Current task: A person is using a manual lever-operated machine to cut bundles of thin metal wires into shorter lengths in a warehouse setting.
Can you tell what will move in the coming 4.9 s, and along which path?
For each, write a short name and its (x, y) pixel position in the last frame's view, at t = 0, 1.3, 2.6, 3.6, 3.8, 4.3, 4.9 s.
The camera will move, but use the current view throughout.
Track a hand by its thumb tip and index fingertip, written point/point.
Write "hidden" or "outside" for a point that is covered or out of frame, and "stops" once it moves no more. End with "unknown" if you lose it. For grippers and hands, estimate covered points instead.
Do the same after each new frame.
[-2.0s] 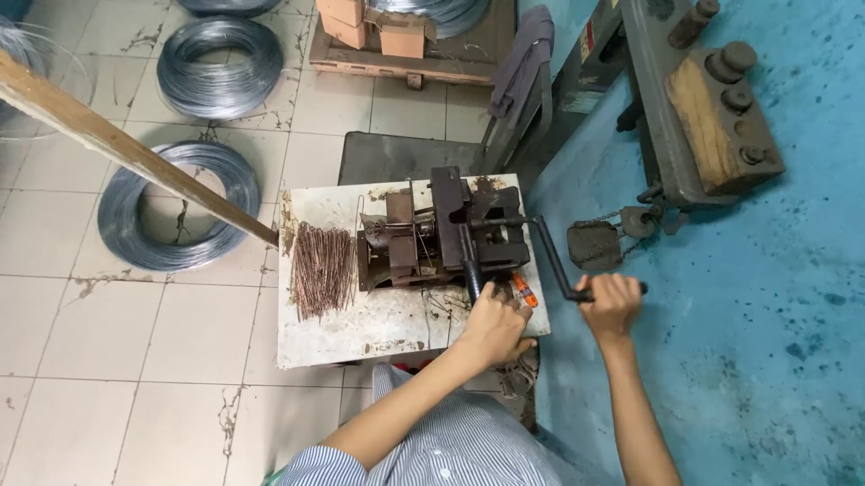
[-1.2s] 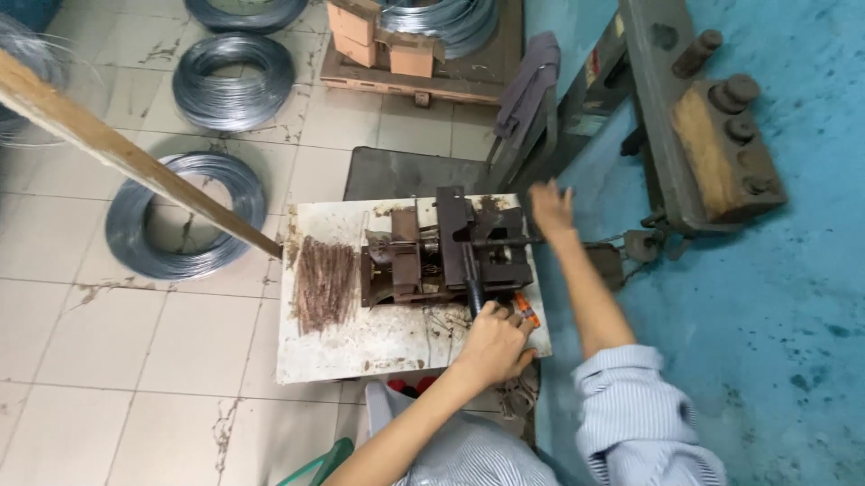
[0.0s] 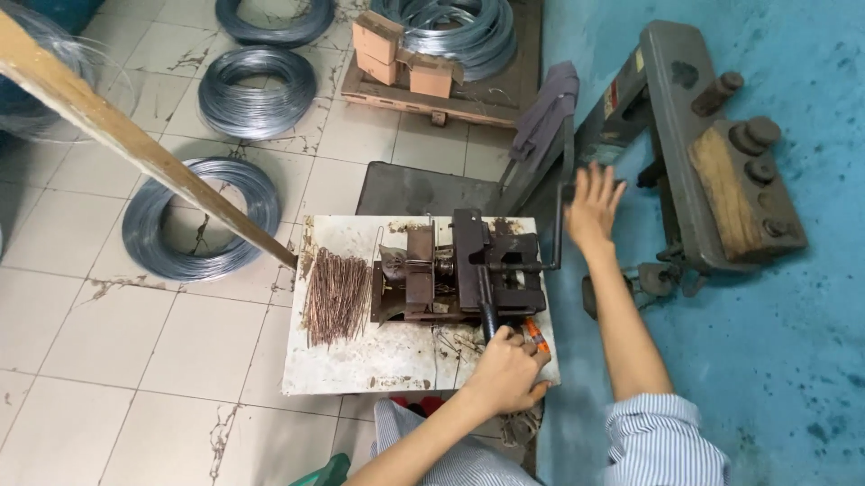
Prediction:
black metal crank handle: (558, 229) (581, 262) (552, 303) (547, 242) (548, 271) (563, 307) (572, 229)
left hand: (549, 386)/(534, 363) (532, 389)/(535, 362) (530, 360)/(537, 352) (543, 372)/(533, 359) (547, 369)/(535, 355) (544, 366)/(538, 353) (549, 372)/(533, 360)
right hand: (569, 211)/(583, 173) (633, 262)/(640, 247) (568, 349)/(569, 341) (560, 223)/(555, 205) (551, 284)/(545, 266) (589, 347)/(590, 346) (611, 196)/(614, 179)

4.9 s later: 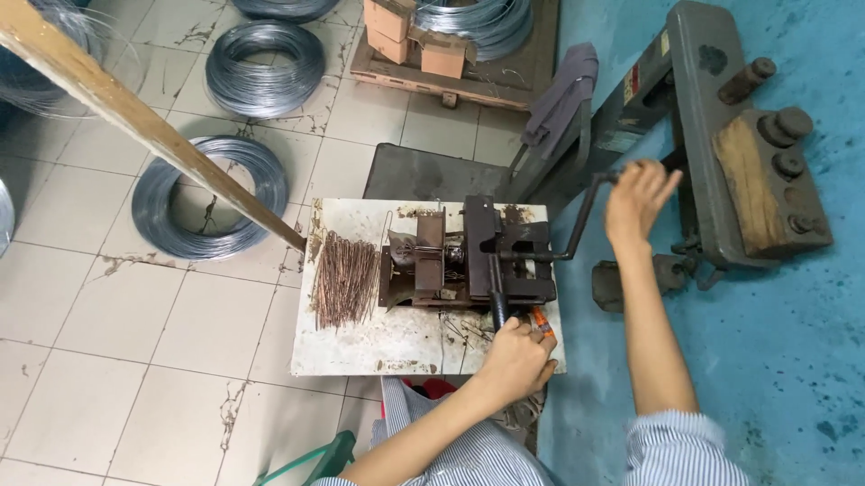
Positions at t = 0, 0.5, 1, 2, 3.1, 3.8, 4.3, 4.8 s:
black metal crank handle: (582, 219) (560, 233) (560, 272) (565, 268) (562, 259) (561, 263) (578, 263) (552, 275)
hinged clamp lever with black handle: (493, 271) (493, 272) (495, 274) (492, 149) (476, 120) stops
left hand: (556, 364)/(540, 351) (557, 361)/(544, 350) (551, 360)/(548, 346) (459, 310)/(465, 300) (451, 262)/(439, 233) (448, 257)/(438, 227) (448, 258)/(439, 227) (421, 264)/(414, 244)
right hand: (626, 185)/(630, 168) (583, 251)/(571, 199) (553, 322)/(562, 290) (484, 119)/(519, 96) (560, 229)/(563, 225) (554, 248)/(552, 256) (587, 241)/(578, 247) (539, 252)/(549, 249)

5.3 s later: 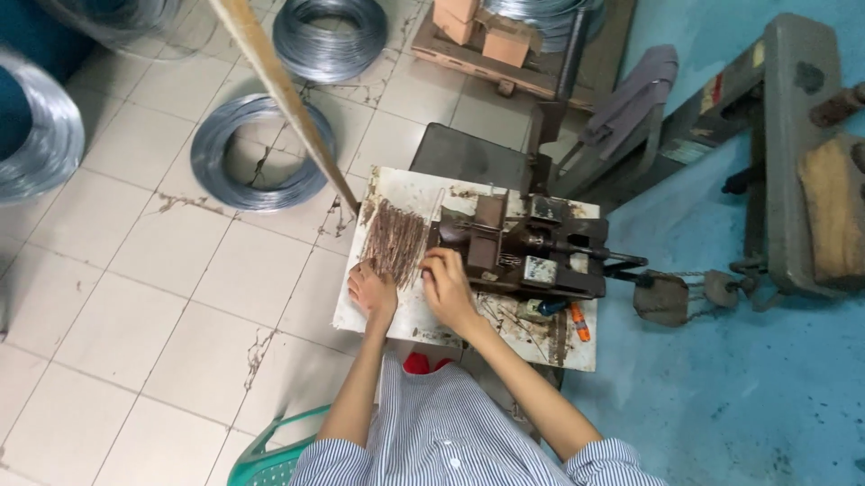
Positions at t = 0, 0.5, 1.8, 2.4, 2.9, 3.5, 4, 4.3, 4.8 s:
thin copper wire piece: hidden hidden hidden (443, 185) (468, 240) (503, 241) (510, 233) (503, 233) (513, 239)
left hand: (386, 274)/(372, 262) (387, 248)/(376, 243) (389, 248)/(388, 244) (390, 246)/(382, 238) (470, 238)/(475, 233) (471, 231)/(481, 236) (446, 229)/(459, 224) (445, 233)/(456, 227) (471, 252)/(491, 231)
right hand: (426, 273)/(423, 267) (410, 293)/(407, 274) (416, 211)/(414, 207) (454, 166)/(449, 160) (483, 211)/(481, 197) (542, 260)/(536, 255) (566, 246)/(562, 245) (550, 248)/(552, 244) (538, 251)/(543, 253)

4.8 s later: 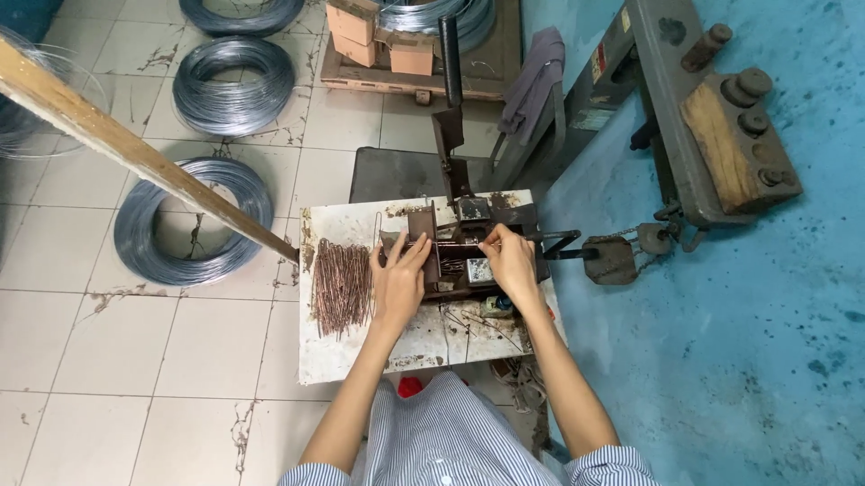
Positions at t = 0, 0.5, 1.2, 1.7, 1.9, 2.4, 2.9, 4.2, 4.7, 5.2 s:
black metal crank handle: (562, 243) (562, 243) (562, 243) (560, 243) (557, 244) (559, 243) (566, 189) (565, 239) (559, 241) (548, 251)
hinged clamp lever with black handle: (451, 111) (451, 111) (451, 111) (451, 111) (451, 111) (451, 111) (451, 111) (467, 136) (488, 261) (488, 263)
thin copper wire piece: (453, 244) (439, 265) (444, 271) (440, 273) (443, 273) (437, 269) (432, 268) (474, 252) stops
left hand: (416, 268)/(429, 243) (424, 274)/(433, 244) (444, 283)/(442, 239) (445, 282)/(443, 247) (446, 281)/(433, 237) (447, 283)/(435, 238) (444, 284)/(434, 238) (480, 152)/(453, 144) (519, 341)/(525, 329) (530, 338)/(518, 335)
right hand: (480, 249)/(484, 249) (449, 304)/(447, 291) (498, 287)/(496, 276) (549, 227)/(556, 232) (556, 231)/(554, 234) (551, 224)/(544, 250) (552, 224)/(549, 210) (560, 227)/(563, 235) (562, 227)/(559, 237) (544, 280)/(548, 251)

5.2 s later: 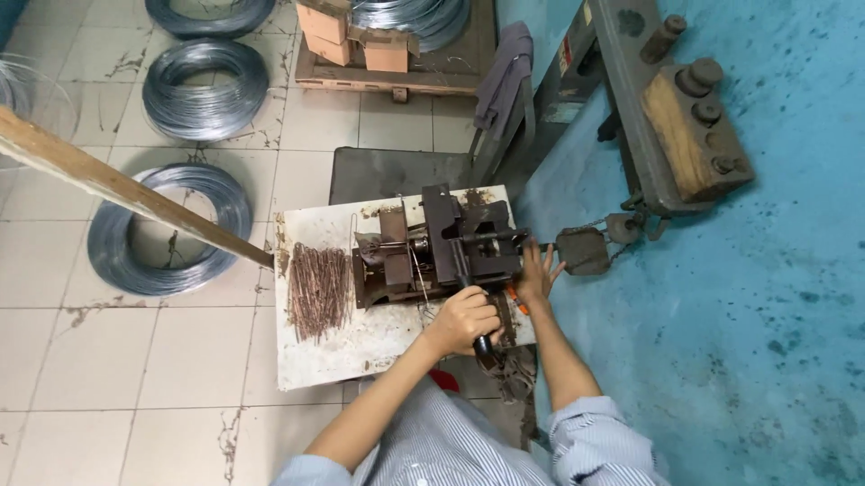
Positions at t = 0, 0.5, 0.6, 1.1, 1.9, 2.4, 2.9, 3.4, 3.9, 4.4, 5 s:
black metal crank handle: (524, 243) (531, 269) (540, 267) (536, 191) (535, 268) (540, 196) (528, 229) (539, 265) (532, 184) (529, 229) (548, 238)
left hand: (503, 329)/(492, 328) (527, 347)/(518, 310) (523, 347)/(516, 313) (528, 343)/(518, 315) (525, 329)/(516, 303) (526, 344)/(515, 317) (520, 324)/(515, 303) (524, 322)/(514, 304) (527, 328)/(513, 312) (526, 317)/(512, 306) (522, 320)/(511, 301)
right hand: (521, 272)/(525, 243) (552, 308)/(554, 299) (573, 298)/(572, 297) (558, 165)/(577, 130) (561, 316)/(562, 302) (573, 171)/(576, 141) (521, 252)/(514, 225) (574, 300)/(572, 294) (558, 151)/(565, 122) (530, 251)/(522, 232) (610, 249)/(602, 241)

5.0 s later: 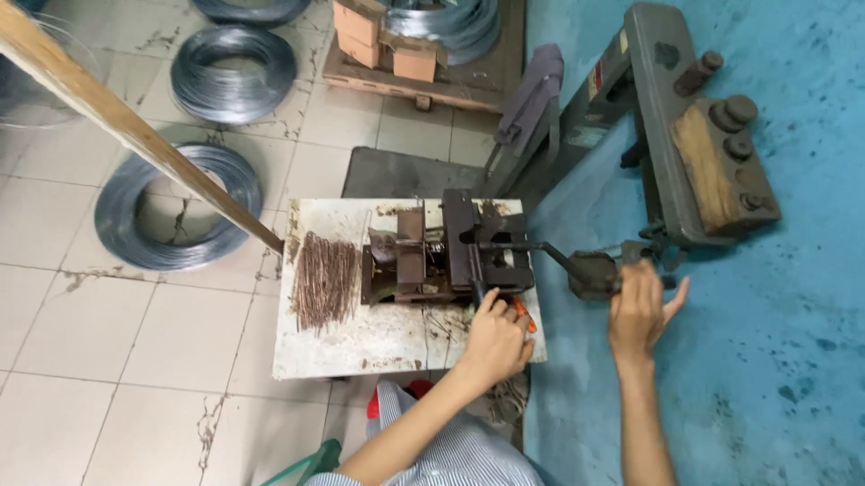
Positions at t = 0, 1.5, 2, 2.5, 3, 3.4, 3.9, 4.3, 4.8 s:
black metal crank handle: (568, 265) (567, 282) (554, 207) (537, 245) (544, 280) (568, 272) (546, 286) (538, 274) (538, 261)
left hand: (533, 346)/(523, 325) (540, 349)/(525, 336) (532, 349)/(528, 335) (527, 344)/(524, 330) (526, 331)/(526, 319) (521, 339)/(521, 333) (530, 340)/(524, 330) (533, 334)/(536, 314) (431, 281)/(424, 258)
right hand: (629, 283)/(622, 274) (628, 305)/(631, 296) (583, 174)/(599, 136) (545, 263)/(537, 227) (559, 325)/(555, 311) (623, 320)/(615, 305) (564, 337)/(562, 322) (535, 318)/(561, 284) (476, 291)/(490, 277)

